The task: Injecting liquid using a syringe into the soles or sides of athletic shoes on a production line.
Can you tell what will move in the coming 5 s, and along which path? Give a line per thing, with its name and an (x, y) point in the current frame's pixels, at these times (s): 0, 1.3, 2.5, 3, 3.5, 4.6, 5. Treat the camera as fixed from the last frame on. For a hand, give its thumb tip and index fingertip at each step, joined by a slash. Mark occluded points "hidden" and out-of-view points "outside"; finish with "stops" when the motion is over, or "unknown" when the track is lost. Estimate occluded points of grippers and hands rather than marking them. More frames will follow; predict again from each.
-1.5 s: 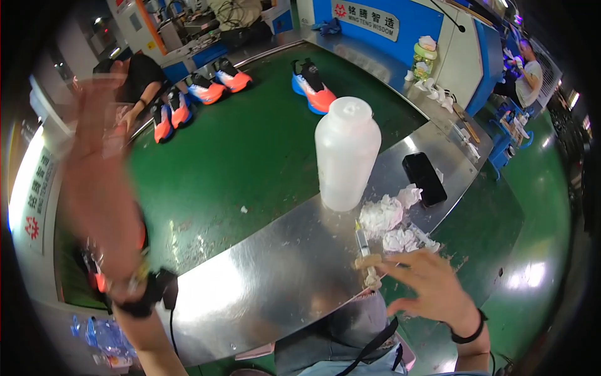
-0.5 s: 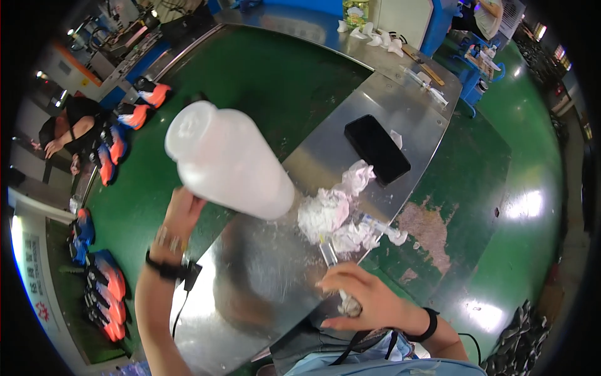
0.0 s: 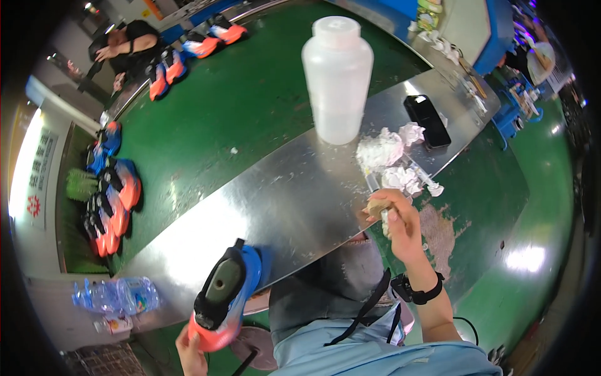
syringe with yellow needle and tan pad: (377, 196) (320, 271) (315, 271) (308, 249) (290, 252) (322, 288) (343, 290)
orange and blue athletic shoe: (225, 296) (237, 254) (220, 243) (229, 241) (237, 259) (256, 252) (265, 248)
left hand: (194, 330)/(195, 318) (224, 288)/(201, 205) (146, 193)/(156, 171) (162, 206)/(169, 204) (201, 300)/(208, 299) (286, 304)/(301, 275) (297, 280)/(314, 247)
right hand: (393, 208)/(379, 197) (442, 281)/(376, 337) (371, 267)/(335, 294) (361, 249)/(317, 262) (338, 248)/(293, 257) (370, 297)/(323, 298) (415, 310)/(349, 316)

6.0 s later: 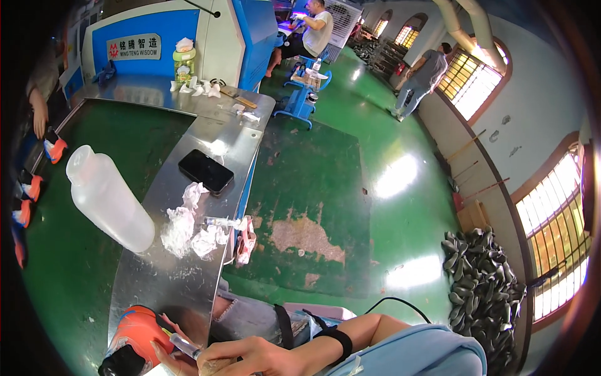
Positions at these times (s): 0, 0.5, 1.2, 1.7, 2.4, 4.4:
syringe with yellow needle and tan pad: (193, 350) (195, 350) (202, 362) (206, 363) (153, 319) (220, 253)
orange and blue athletic shoe: (136, 343) (132, 342) (123, 352) (118, 350) (123, 355) hidden
left hand: (171, 337)/(160, 312) (151, 349)/(162, 331) (150, 348)/(158, 332) (134, 347)/(146, 324) (143, 363)/(151, 330) unknown
right hand: outside outside outside outside (168, 366)/(138, 283) (220, 269)/(211, 234)

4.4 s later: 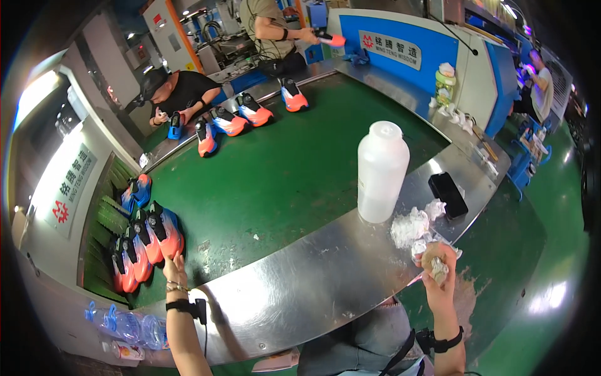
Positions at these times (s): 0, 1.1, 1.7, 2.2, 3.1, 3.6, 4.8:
syringe with yellow needle and tan pad: (435, 263) (441, 248) (436, 273) (424, 267) (421, 322) (384, 333) (343, 316)
orange and blue athletic shoe: hidden (343, 102) (310, 135) (283, 183) (297, 323) (312, 326) (279, 298)
left hand: (166, 252)/(170, 252) (348, 103)/(354, 114) (291, 156)/(294, 162) (264, 205)/(269, 212) (266, 314)/(245, 274) (329, 334)/(311, 291) (237, 263)/(236, 237)
right hand: (424, 274)/(441, 246) (463, 254)/(440, 246) (440, 279)/(431, 261) (426, 275)/(422, 258) (507, 324)/(435, 315) (486, 328)/(433, 333) (398, 304)/(355, 325)

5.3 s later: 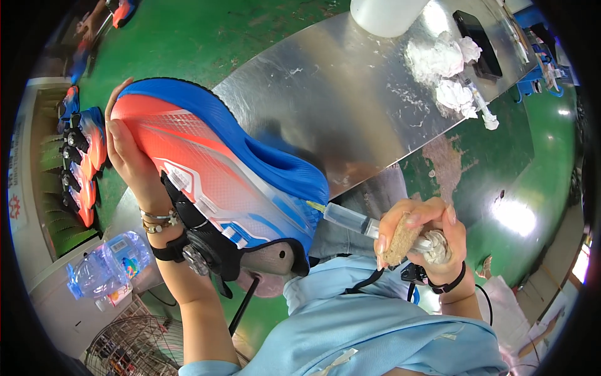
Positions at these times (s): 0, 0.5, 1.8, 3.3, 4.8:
syringe with yellow needle and tan pad: (368, 227) (364, 204) (368, 254) (441, 274) (478, 156)
orange and blue athletic shoe: (221, 179) (227, 172) (292, 235) (315, 228) (128, 83)
left hand: (108, 118)/(125, 88) (131, 140)/(143, 133) (277, 272)/(284, 247) (343, 233)/(357, 161) (119, 96)/(142, 85)
right hand: (461, 204)/(395, 228) (444, 197)/(379, 204) (412, 239)/(349, 234) (519, 313)/(456, 306) (504, 192)/(479, 157)

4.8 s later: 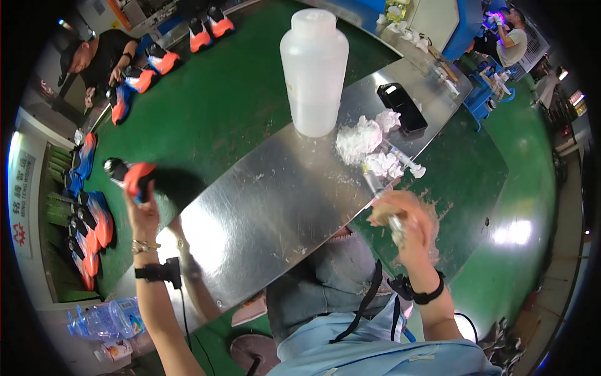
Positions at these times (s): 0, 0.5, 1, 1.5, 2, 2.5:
syringe with yellow needle and tan pad: (385, 202) (363, 191) (354, 193) (338, 183) stops
orange and blue athletic shoe: (133, 179) (97, 200) stops
left hand: (124, 187)/(141, 181) (150, 258)/(150, 244) (219, 307)/(200, 282) (216, 301)/(198, 280) (216, 302)/(197, 278) (206, 282)/(192, 259)
right hand: (416, 218)/(389, 202) (376, 195)/(359, 184) (355, 192)/(345, 177) (346, 181)/(332, 171) (337, 183)/(330, 170) (332, 180)/(327, 169)

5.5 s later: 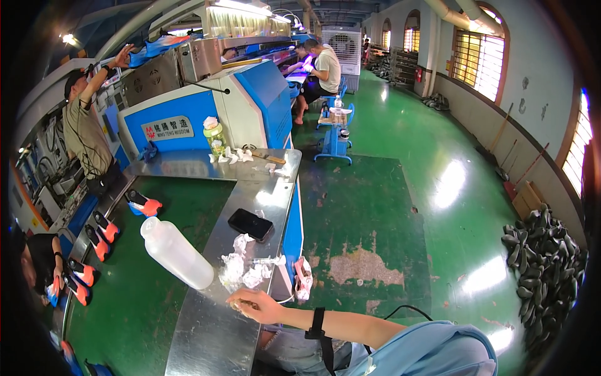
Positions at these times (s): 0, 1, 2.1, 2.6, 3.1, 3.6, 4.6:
syringe with yellow needle and tan pad: (240, 304) (239, 302) (237, 284) (246, 299) (245, 299) (251, 307) (212, 354)
orange and blue athletic shoe: (143, 204) (143, 204) (143, 201) (152, 268) (201, 371) (137, 363) outside
left hand: outside outside (146, 205)/(152, 214) (145, 296)/(148, 296) outside outside outside/(153, 354)
right hand: (240, 306)/(231, 301) (241, 305)/(232, 300) (256, 285)/(245, 292) (248, 294)/(237, 296) (249, 298)/(240, 296) (251, 300)/(242, 301) (222, 311)/(228, 351)

